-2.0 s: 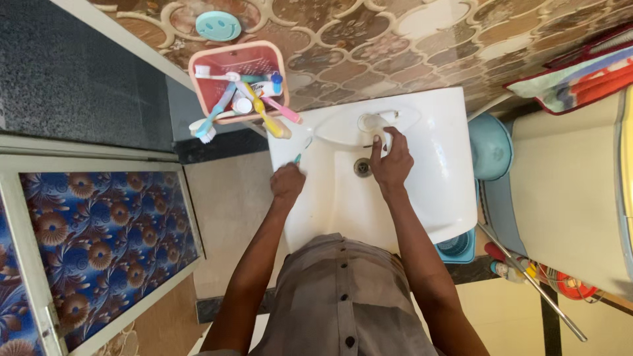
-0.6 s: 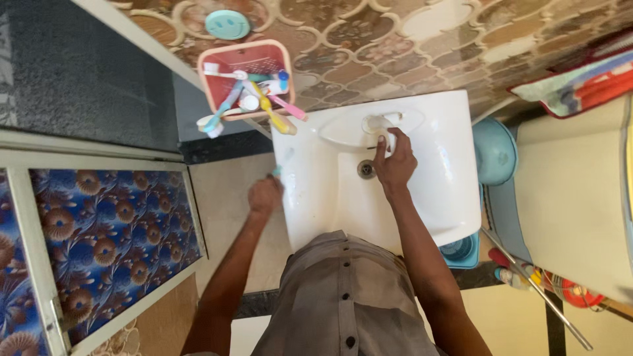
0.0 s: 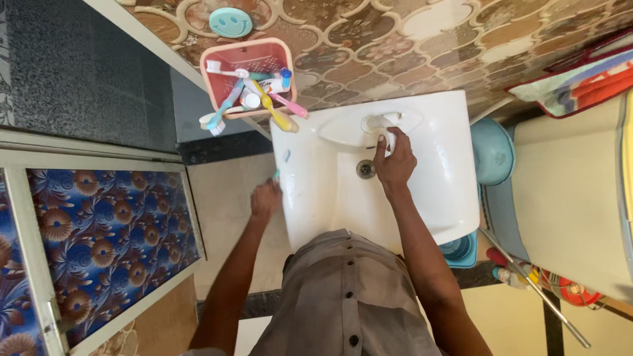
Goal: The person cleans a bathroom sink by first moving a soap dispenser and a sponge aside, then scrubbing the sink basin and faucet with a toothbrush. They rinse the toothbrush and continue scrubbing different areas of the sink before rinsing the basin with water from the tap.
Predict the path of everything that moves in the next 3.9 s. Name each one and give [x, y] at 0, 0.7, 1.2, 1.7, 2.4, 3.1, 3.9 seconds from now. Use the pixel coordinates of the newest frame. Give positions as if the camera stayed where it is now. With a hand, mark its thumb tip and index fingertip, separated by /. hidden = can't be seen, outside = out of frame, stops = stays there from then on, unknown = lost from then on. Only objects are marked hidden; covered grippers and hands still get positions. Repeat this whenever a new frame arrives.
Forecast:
teal and white toothbrush: [279, 171] [267, 189] [266, 169] [302, 172] [311, 154] [295, 153] [329, 155]
left hand: [276, 181]/[272, 185] [265, 198]/[261, 202] [276, 181]/[279, 183] [314, 179]/[322, 178] [300, 194]/[282, 181] stops
right hand: [382, 137]/[390, 130] [384, 136]/[391, 129] [362, 160]/[375, 143] [309, 174]/[306, 169] [321, 160]/[305, 153] [312, 158]/[295, 150] [337, 166]/[328, 155]

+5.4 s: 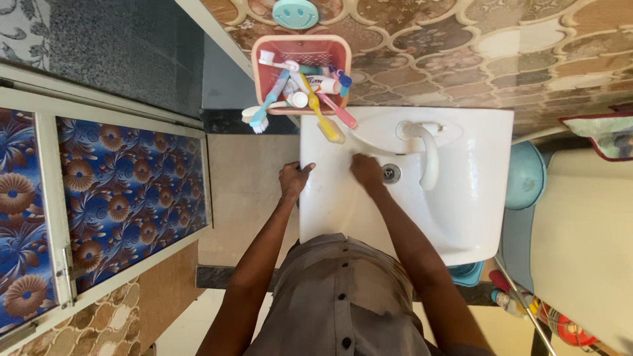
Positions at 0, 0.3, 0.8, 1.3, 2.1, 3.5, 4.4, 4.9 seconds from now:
teal and white toothbrush: [350, 150] [344, 155] [339, 144] [326, 132] hidden [331, 146] [358, 156] [350, 170]
right hand: [352, 157]/[358, 161] [347, 160]/[352, 165] [335, 155]/[337, 157] [327, 135]/[332, 140] [319, 133]/[314, 119] [344, 157]/[332, 145] [361, 171]/[357, 157] [354, 180]/[350, 168]

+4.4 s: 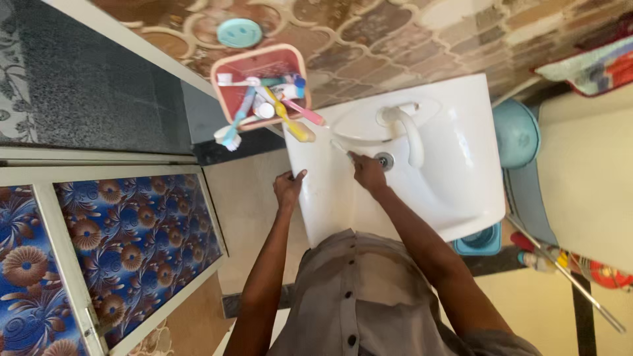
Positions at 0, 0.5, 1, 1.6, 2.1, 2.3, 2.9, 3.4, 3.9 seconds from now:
teal and white toothbrush: [348, 154] [344, 170] [339, 163] [336, 136] [324, 143] [323, 139] [344, 131] [364, 124] [356, 125]
right hand: [355, 168]/[347, 155] [350, 178]/[344, 168] [348, 170]/[341, 161] [344, 152]/[335, 137] [332, 153]/[324, 138] [325, 151]/[322, 141] [307, 139]/[303, 126] [367, 138]/[365, 122] [361, 140]/[357, 122]

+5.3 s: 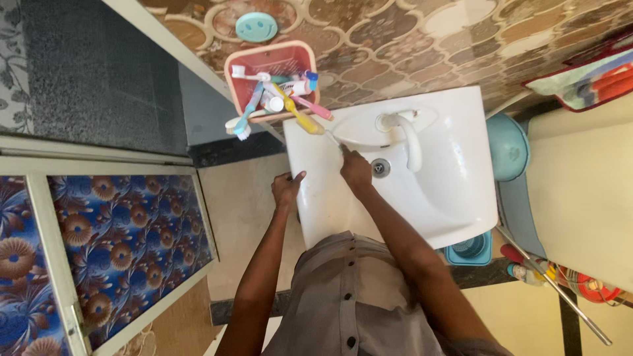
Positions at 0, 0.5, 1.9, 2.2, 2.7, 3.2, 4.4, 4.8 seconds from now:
teal and white toothbrush: [341, 146] [314, 156] [367, 142] [357, 144] [349, 155] [367, 152] [364, 139] [398, 155]
left hand: [305, 175]/[299, 177] [307, 177]/[302, 163] stops
right hand: [346, 158]/[343, 145] [329, 162]/[319, 152] [370, 161]/[365, 141] [359, 159]/[357, 142] [362, 171]/[352, 152] [383, 171]/[378, 157] [377, 148]/[371, 146] [398, 160]/[398, 159]

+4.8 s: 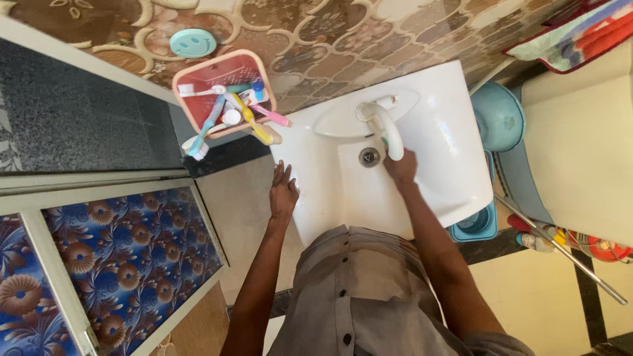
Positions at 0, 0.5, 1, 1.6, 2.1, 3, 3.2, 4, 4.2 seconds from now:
teal and white toothbrush: [385, 142] [379, 144] [345, 143] [325, 147] [348, 144] [357, 132] [342, 136] [354, 116] [354, 114]
left hand: [293, 181]/[289, 167] [291, 181]/[287, 167] [291, 182]/[287, 167] [292, 182]/[288, 168] [292, 181]/[288, 167] [291, 181]/[288, 166] [292, 180]/[289, 166] [298, 167]/[290, 147] [301, 162]/[292, 142]
right hand: [385, 148]/[385, 147] [377, 153]/[378, 152] [348, 156]/[349, 156] [327, 158]/[331, 159] [348, 155]/[349, 155] [356, 141]/[358, 147] [345, 149]/[348, 146] [356, 136]/[359, 116] [355, 137]/[356, 112]

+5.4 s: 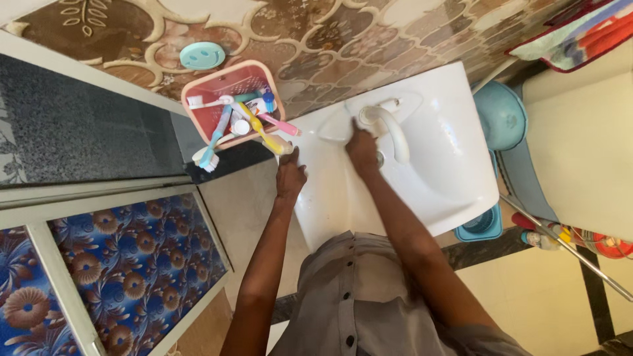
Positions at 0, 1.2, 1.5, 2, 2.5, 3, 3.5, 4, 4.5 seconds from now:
teal and white toothbrush: [352, 120] [319, 127] [285, 143] [371, 141] [390, 143] [399, 147] [396, 139] [394, 130] [392, 121]
left hand: [304, 168]/[296, 148] [297, 169]/[293, 152] [294, 169]/[293, 153] [297, 171]/[294, 154] [298, 172]/[293, 153] [301, 174]/[295, 154] [354, 158]/[347, 138] [379, 150]/[371, 128] [376, 152]/[372, 128]
right hand: [356, 141]/[354, 119] [328, 149]/[322, 127] [293, 159]/[291, 152] [374, 165]/[373, 141] [390, 152]/[391, 151] [400, 154]/[401, 145] [401, 155]/[402, 148] [397, 153]/[397, 142] [395, 147]/[395, 134]

